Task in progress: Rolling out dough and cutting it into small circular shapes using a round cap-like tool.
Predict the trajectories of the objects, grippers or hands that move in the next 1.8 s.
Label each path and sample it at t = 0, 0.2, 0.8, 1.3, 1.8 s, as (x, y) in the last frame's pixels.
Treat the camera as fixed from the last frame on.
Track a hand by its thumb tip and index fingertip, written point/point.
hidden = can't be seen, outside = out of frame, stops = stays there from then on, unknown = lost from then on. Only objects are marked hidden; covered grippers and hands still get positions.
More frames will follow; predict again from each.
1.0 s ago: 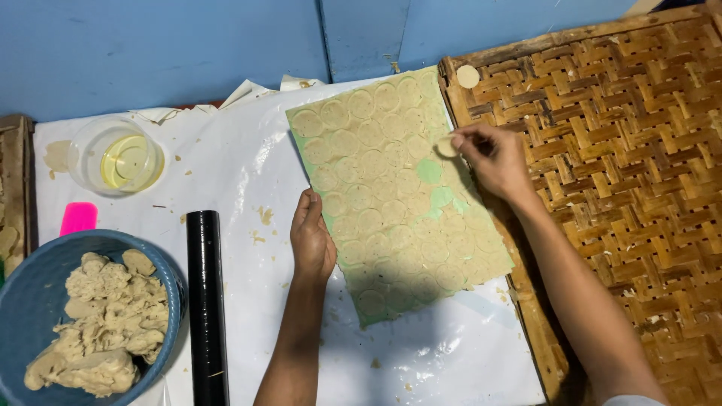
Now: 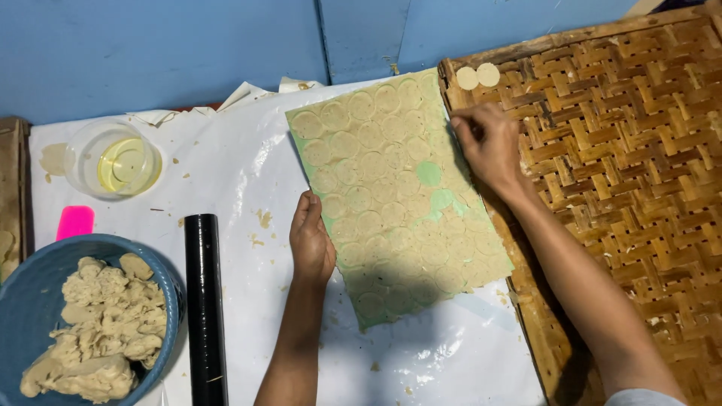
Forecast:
small round dough disc: (417, 150) (417, 150) (428, 149) (473, 107) (507, 61)
right hand: (454, 124)/(452, 119) (433, 153)/(433, 148) (421, 161)/(428, 147) (481, 111)/(482, 104) (520, 68)/(521, 54)

